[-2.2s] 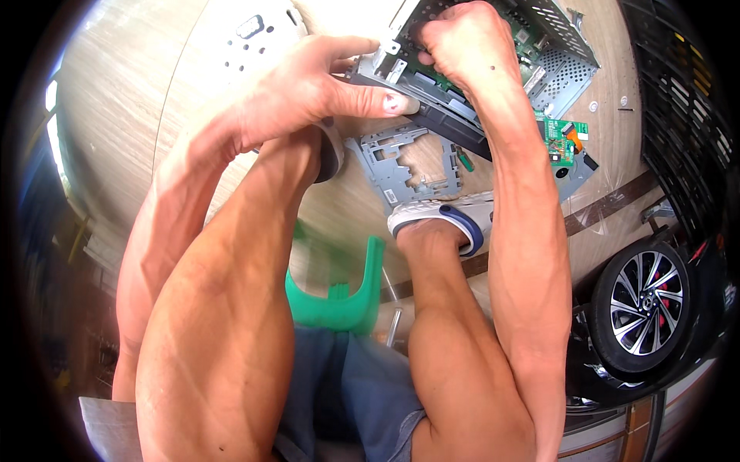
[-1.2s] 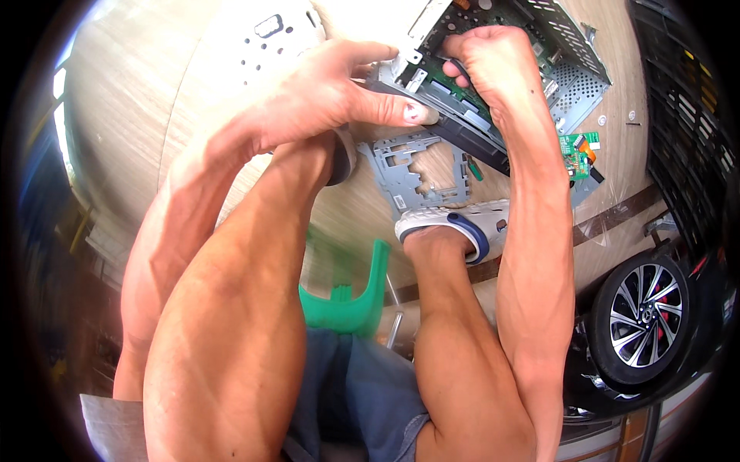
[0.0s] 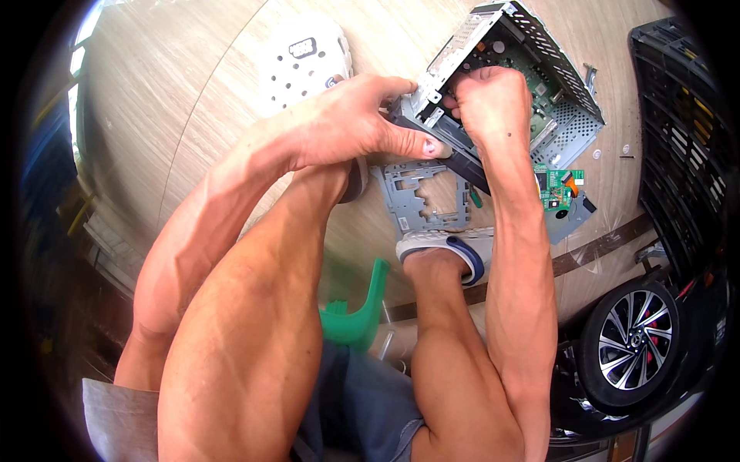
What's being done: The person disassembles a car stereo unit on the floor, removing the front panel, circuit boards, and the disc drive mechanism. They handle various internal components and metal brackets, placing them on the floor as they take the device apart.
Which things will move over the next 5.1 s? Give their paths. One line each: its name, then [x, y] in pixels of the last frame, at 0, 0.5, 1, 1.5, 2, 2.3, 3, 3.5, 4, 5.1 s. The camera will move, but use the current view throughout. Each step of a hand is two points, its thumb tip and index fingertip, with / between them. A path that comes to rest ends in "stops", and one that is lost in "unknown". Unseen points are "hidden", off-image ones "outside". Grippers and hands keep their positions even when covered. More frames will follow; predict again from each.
left hand: [439, 155]/[430, 109] [434, 151]/[424, 107] [434, 152]/[426, 111] [432, 151]/[425, 112] [431, 150]/[426, 112] [430, 151]/[422, 113] [439, 154]/[432, 113] [440, 153]/[430, 111] [435, 150]/[428, 112] [539, 410]/[575, 360]

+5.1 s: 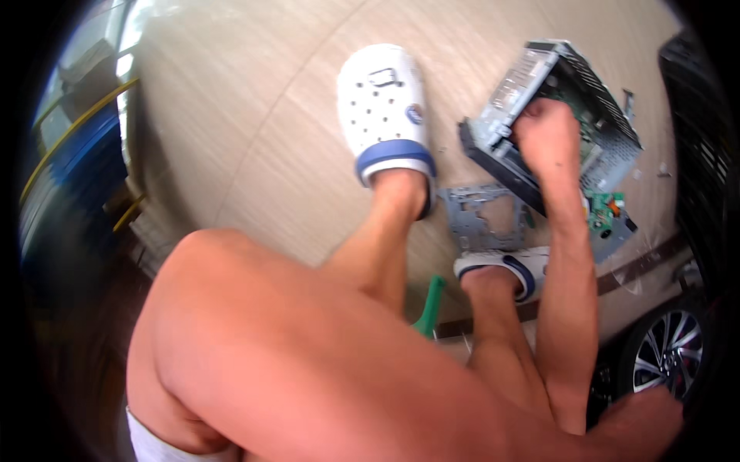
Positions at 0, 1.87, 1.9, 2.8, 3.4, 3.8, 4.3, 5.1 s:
open metal car stereo chassis: [553, 125] [564, 127] stops
left hand: [581, 409]/[614, 361] [500, 142]/[488, 117] [501, 143]/[488, 118] [508, 146]/[489, 125] [581, 228]/[580, 204] [404, 63]/[395, 50] [494, 183]/[482, 125] [487, 185]/[483, 125]
right hand: [529, 116]/[530, 115] [519, 118]/[523, 120] [520, 119]/[522, 121] [525, 120]/[516, 128] [527, 123]/[522, 137] [523, 115]/[519, 128] [519, 122]/[523, 123] [518, 113]/[523, 114]

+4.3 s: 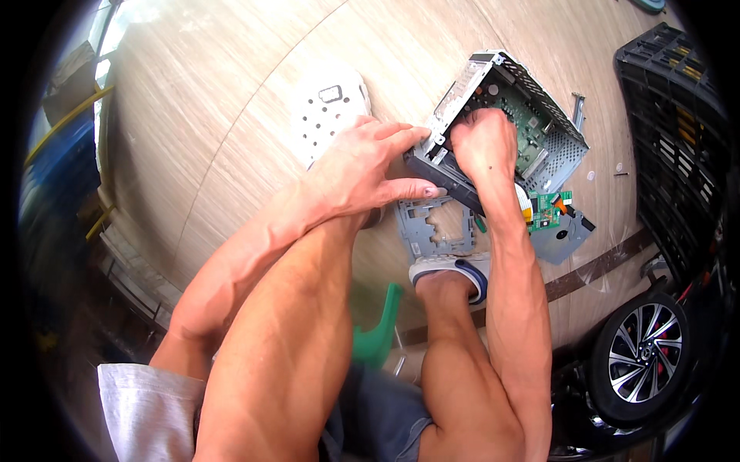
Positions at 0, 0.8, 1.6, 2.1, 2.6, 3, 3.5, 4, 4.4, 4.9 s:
small green circuit board: [547, 210] [547, 210] [547, 210] [547, 210] [547, 210] [547, 210] [547, 210] [533, 207] [528, 203] [524, 193]
white flat ribbon cable: [521, 196] [522, 195] [520, 196] [523, 195] [525, 197] [526, 199] [526, 196] [511, 175] [509, 179] [507, 170]
left hand: [431, 186]/[421, 133] [425, 189]/[421, 132] [422, 189]/[419, 132] [419, 186]/[422, 130] [424, 189]/[420, 132] [425, 191]/[421, 133] [420, 185]/[419, 133] [414, 181]/[410, 128] [423, 178]/[408, 124] [417, 179]/[404, 119]
right hand: [461, 127]/[465, 129] [459, 119]/[466, 120] [454, 117]/[463, 120] [456, 114]/[467, 119] [461, 127]/[465, 132] [459, 124]/[465, 126] [456, 124]/[465, 123] [569, 197]/[561, 182] [548, 201]/[540, 199] [540, 215]/[533, 186]

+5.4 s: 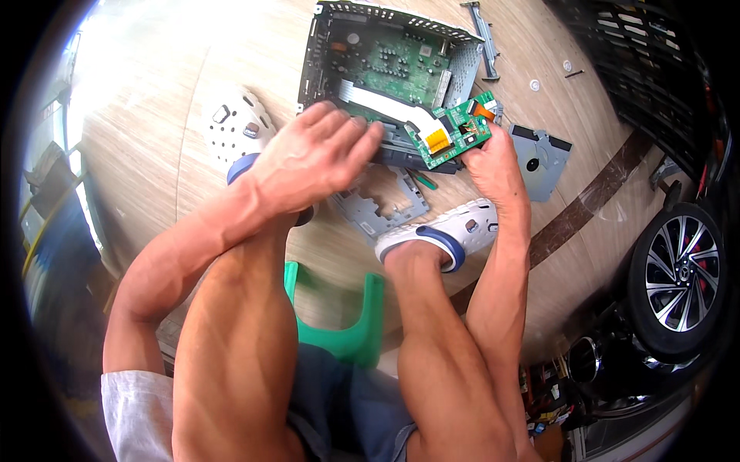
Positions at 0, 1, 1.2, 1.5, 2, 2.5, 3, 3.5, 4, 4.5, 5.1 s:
open metal car stereo chassis: [388, 83] [364, 79] [366, 79] [364, 81] [362, 78] [356, 76] [336, 77] stops
small green circuit board: [452, 129] [426, 120] [423, 118] [424, 125] [439, 126] [419, 89] [422, 103] [389, 88] [359, 77] [361, 80] [367, 82]
metal disc drive mechanism: [490, 115] [475, 111] [476, 106] [474, 114] [507, 120] [540, 94] [521, 80] [467, 77] [478, 58] [445, 28] [413, 4]
white flat ribbon cable: [388, 106] [371, 98] [372, 100] [371, 102] [358, 96] [244, 54] [277, 80] hidden hidden hidden hidden
left hand: [355, 159]/[372, 129] [335, 162]/[342, 127] [337, 164]/[346, 127] [336, 165]/[343, 130] [333, 166]/[343, 134] [365, 169]/[347, 126] [417, 107]/[411, 55] [373, 95]/[378, 82] [336, 71]/[345, 47] [338, 82]/[340, 64] [349, 81]/[355, 71]
right hand: [457, 140]/[453, 124] [467, 115]/[485, 86] [463, 117]/[508, 92] [451, 123]/[496, 100] [524, 117]/[528, 113] [597, 95]/[590, 84] [581, 68]/[570, 55] [524, 46]/[517, 46] [534, 31]/[519, 28] [497, 1]/outside outside

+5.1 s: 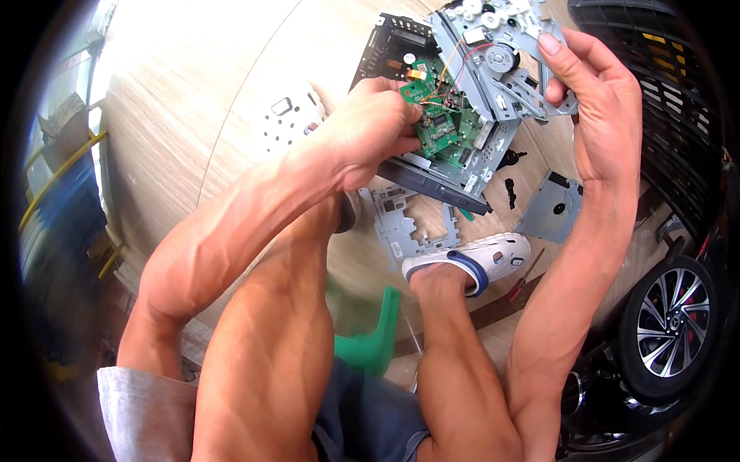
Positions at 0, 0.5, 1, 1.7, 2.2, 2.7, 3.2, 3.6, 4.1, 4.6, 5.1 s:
small green circuit board: [436, 112] [428, 117] [412, 117] [388, 117] [389, 111] [406, 91] [450, 112] [440, 136] [448, 135] [440, 137] [440, 140]
metal disc drive mechanism: [502, 55] [497, 59] [436, 80] [398, 48] [409, 39] [381, 34] [435, 46] [432, 59] [423, 54] [417, 62] [418, 70]
small black plastic switch piece with wires: hidden hidden hidden hidden hidden hidden [537, 71] [547, 77] [534, 83] [531, 78] [506, 79]
left hand: [423, 109]/[425, 99] [407, 111]/[390, 118] [411, 11]/[412, 27] outside outside outside outside [363, 16]/[397, 25] [360, 20]/[390, 27] [360, 28]/[389, 37] [367, 35]/[394, 39]
right hand: [542, 41]/[538, 35] [532, 29]/[531, 29] [462, 15]/[462, 22] [454, 72]/[447, 88] [418, 97]/[414, 89] [529, 78]/[516, 60] [566, 73]/[559, 49] [551, 88]/[534, 57] [533, 96]/[517, 77] [532, 85]/[507, 76] [521, 83]/[507, 77]

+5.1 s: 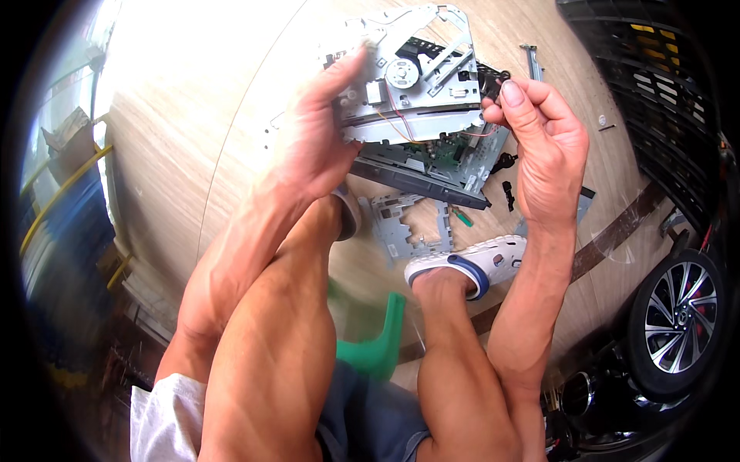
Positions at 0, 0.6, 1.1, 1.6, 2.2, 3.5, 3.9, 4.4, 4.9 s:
metal disc drive mechanism: [407, 79] [407, 82] [405, 81] [403, 79] [408, 82] [433, 105] [442, 106] [447, 105] [438, 104]
small black plastic switch piece with wires: [495, 83] [486, 95] [482, 93] [507, 90] [515, 84] [469, 137] [472, 140] stops
left hand: [353, 48]/[382, 49] [357, 51]/[383, 49] [360, 52]/[385, 52] [356, 50]/[381, 51] [367, 49]/[390, 54] [426, 74]/[412, 73] [429, 70]/[426, 75] [438, 90]/[416, 78] [397, 128]/[406, 103]
right hand: [510, 86]/[497, 80] [495, 93]/[483, 88] [492, 99]/[482, 83] [513, 105]/[505, 77] [498, 95]/[506, 62] [510, 121]/[511, 101] [525, 129]/[527, 111] [523, 135]/[525, 121] [536, 126]/[541, 112]

